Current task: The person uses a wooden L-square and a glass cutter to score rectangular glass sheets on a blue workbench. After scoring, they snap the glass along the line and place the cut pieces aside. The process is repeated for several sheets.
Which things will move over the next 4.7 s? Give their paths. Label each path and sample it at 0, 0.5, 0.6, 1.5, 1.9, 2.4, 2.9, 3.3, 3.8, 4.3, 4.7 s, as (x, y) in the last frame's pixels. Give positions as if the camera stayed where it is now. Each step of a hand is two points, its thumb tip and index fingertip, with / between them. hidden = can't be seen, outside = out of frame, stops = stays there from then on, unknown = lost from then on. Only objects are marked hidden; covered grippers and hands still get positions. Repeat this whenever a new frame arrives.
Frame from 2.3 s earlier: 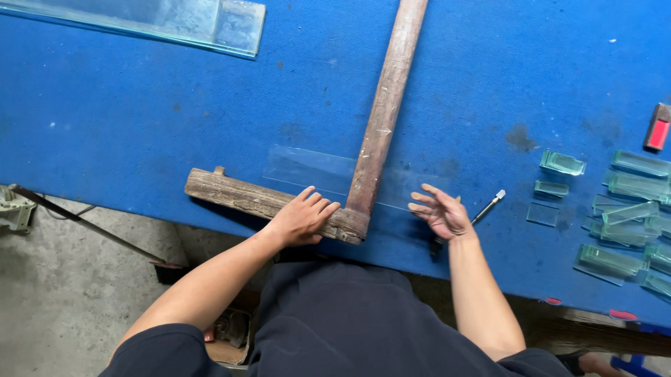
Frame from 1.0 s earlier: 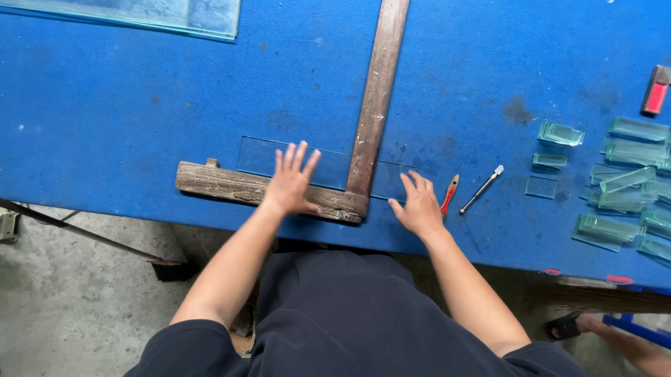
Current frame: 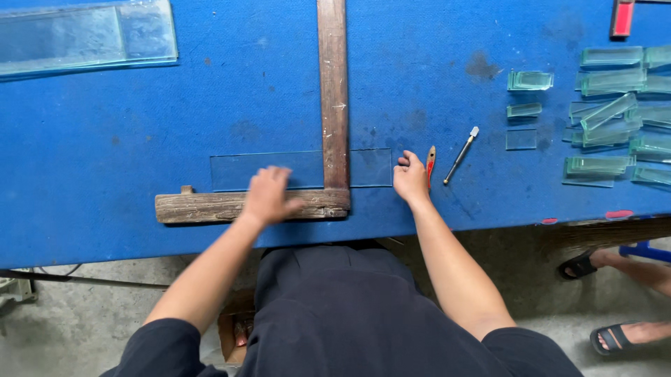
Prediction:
long clear glass strip: (301, 170) (303, 172) (303, 173) (278, 173) stops
red-handled paintbrush: (429, 173) (429, 173) (429, 173) (429, 173) (429, 173) (429, 173) (432, 176) (415, 165) (376, 170) (371, 150) (392, 149)
left hand: (301, 204)/(289, 172) (323, 201)/(315, 159) (276, 157)/(263, 142) (308, 185)/(292, 149) (312, 202)/(294, 153) (320, 199)/(303, 152) (354, 191)/(321, 165) (356, 188)/(329, 169) (347, 188)/(327, 167) (346, 187)/(327, 166) (347, 194)/(327, 171)
right hand: (399, 169)/(404, 152) (398, 165)/(405, 154) (399, 164)/(405, 155) (372, 174)/(370, 166) (374, 174)/(370, 167) (386, 172)/(384, 164) (422, 181)/(434, 171) (408, 156)/(409, 157) (373, 164)/(371, 164) (371, 141)/(366, 147) (391, 164)/(395, 172)

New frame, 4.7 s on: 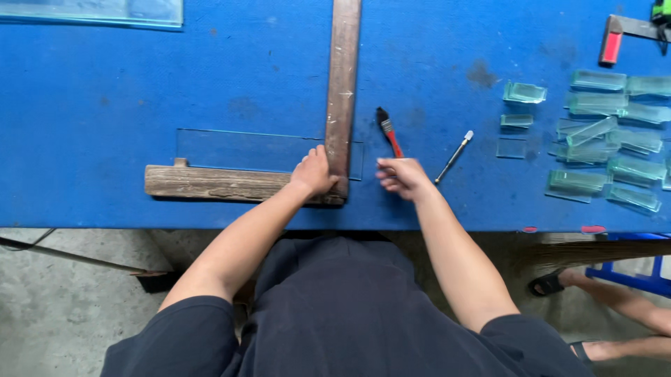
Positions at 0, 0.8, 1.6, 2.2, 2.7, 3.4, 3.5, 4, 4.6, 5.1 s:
wooden L-square: (341, 93) (341, 93) (341, 93) (341, 93) (341, 93) (341, 93) (341, 93) (339, 92) (262, 95) (255, 93)
red-handled paintbrush: (390, 134) (390, 134) (390, 134) (390, 134) (390, 134) (390, 134) (390, 134) (390, 134) (384, 134) (381, 162)
pen-style glass cutter: (454, 157) (400, 157) (360, 165) (356, 163) (357, 168) (356, 189) (356, 194) (426, 172) (425, 161) (425, 161)
left hand: (338, 179)/(321, 155) (340, 173)/(342, 145) (340, 174)/(345, 145) (338, 174)/(345, 146) (338, 174)/(345, 146) (341, 175)/(347, 145) (341, 175)/(346, 144) (317, 207)/(326, 166) (216, 198)/(228, 155) (310, 178)/(329, 127)
right hand: (385, 153)/(388, 162) (394, 153)/(385, 151) (352, 154)/(355, 147) (350, 152)/(351, 146) (351, 156)/(350, 152) (349, 178)/(349, 176) (350, 183)/(349, 180) (416, 156)/(421, 156) (388, 158)/(390, 148) (380, 181)/(380, 160)

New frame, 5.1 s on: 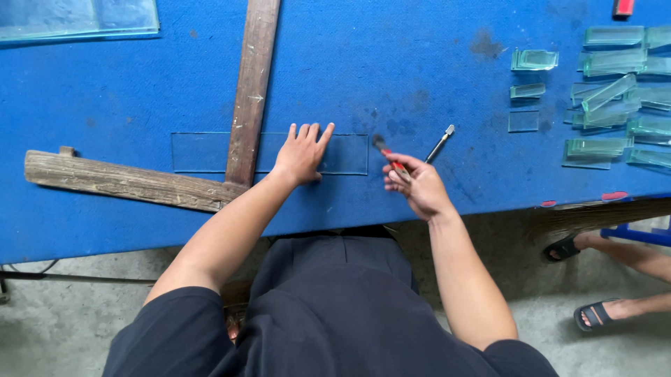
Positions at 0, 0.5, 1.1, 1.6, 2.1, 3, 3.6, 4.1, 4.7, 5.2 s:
red-handled paintbrush: (392, 159) (360, 205) (359, 195) (357, 199) (357, 199) (357, 199) (357, 199) (357, 199) (356, 199) (414, 170)
small narrow glass offcut: hidden hidden hidden hidden hidden (364, 147) (389, 134) (529, 120) stops
left hand: (317, 180)/(331, 125) (317, 176)/(330, 124) (320, 172)/(330, 122) (347, 140)/(329, 108) (344, 129)/(322, 104) (347, 134)/(328, 107) (342, 156)/(320, 117) (334, 153)/(308, 118) (259, 198)/(204, 166) (244, 224)/(236, 189)
right hand: (392, 178)/(389, 155) (355, 195)/(363, 185) (354, 190)/(363, 177) (378, 152)/(380, 148) (370, 126)/(376, 113) (363, 155)/(365, 113) (385, 156)/(397, 102) (511, 124)/(575, 100) (355, 198)/(369, 193) (412, 179)/(416, 174)

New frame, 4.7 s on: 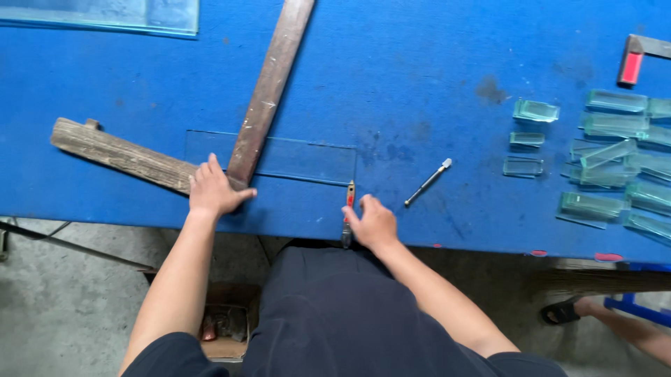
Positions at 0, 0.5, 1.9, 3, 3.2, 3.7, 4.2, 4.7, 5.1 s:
wooden L-square: (263, 103) (279, 107) (336, 118) stops
red-handled paintbrush: (348, 214) (408, 194) hidden (364, 181) (366, 171) (416, 129) stops
pen-style glass cutter: (428, 182) (428, 182) (428, 182) (428, 182) (428, 182) (422, 185) (408, 165) (358, 168) (342, 174)
left hand: (256, 195)/(211, 156) (238, 217)/(236, 183) (352, 148)/(332, 109) (323, 168)/(310, 144) (323, 168)/(310, 145) (327, 171)/(323, 139) (322, 191)/(332, 147) (322, 192)/(338, 151) (323, 189)/(339, 154)
right hand: (346, 211)/(361, 208) (404, 202)/(408, 198) (437, 177)/(451, 176) (365, 178)/(366, 183) (369, 168)/(367, 170) (425, 165)/(434, 170) (394, 188)/(396, 161) (348, 162)/(353, 152) (338, 164)/(344, 154)

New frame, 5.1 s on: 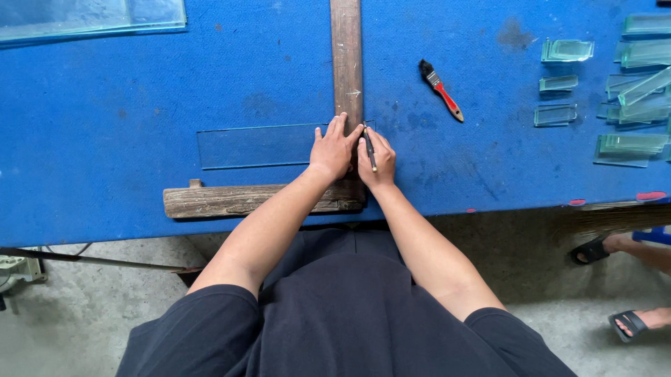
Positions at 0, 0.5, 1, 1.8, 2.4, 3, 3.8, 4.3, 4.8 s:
wooden L-square: (348, 92) (348, 92) (348, 92) (345, 92) (226, 98) (216, 102) stops
red-handled paintbrush: (441, 90) (441, 90) (441, 90) (441, 90) (434, 87) (377, 180) (367, 185) (367, 195) (367, 195)
pen-style glass cutter: (370, 150) (369, 141) (370, 139) (469, 143) (463, 129) stops
left hand: (349, 168)/(360, 129) (350, 149)/(362, 128) (347, 143)/(362, 129) (322, 214)/(336, 173) (179, 192)/(188, 164) (329, 167)/(328, 122) (348, 162)/(360, 113) (351, 125)/(332, 94) (344, 121)/(327, 91)
right hand: (362, 139)/(366, 128) (361, 131)/(361, 125) (363, 132)/(360, 130) (465, 153)/(474, 132) (432, 88)/(438, 86) (374, 184)/(377, 176) (364, 187)/(367, 173) (383, 144)/(388, 138) (376, 116)/(387, 103)

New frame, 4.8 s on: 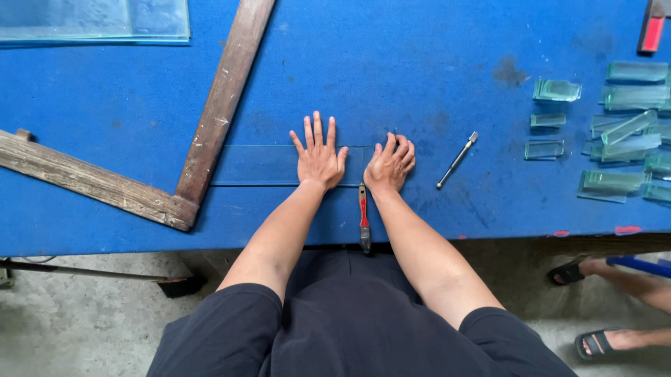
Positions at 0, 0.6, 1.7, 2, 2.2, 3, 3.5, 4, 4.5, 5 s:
wooden L-square: (215, 118) (215, 118) (215, 118) (215, 118) (223, 119) (270, 122) (346, 128) stops
red-handled paintbrush: (364, 217) (364, 217) (364, 217) (364, 217) (368, 219) (474, 193) (478, 189) (478, 189) (473, 194) (386, 163)
small narrow glass offcut: hidden (371, 167) (549, 154) stops
left hand: (347, 148)/(333, 119) (348, 198)/(357, 145) (399, 189)/(400, 150) (323, 187)/(314, 146) (253, 193)/(229, 151) (268, 214)/(233, 193) (360, 216)/(329, 200) (359, 218)/(329, 201) (359, 212)/(326, 200) (344, 207)/(350, 146)
right hand: (379, 145)/(389, 133) (374, 190)/(365, 143) (534, 162)/(602, 142) (481, 166)/(494, 158) (370, 212)/(383, 210) (478, 180)/(490, 174) (403, 182)/(407, 176) (451, 170)/(462, 168) (468, 183)/(492, 176) (380, 152)/(382, 153)

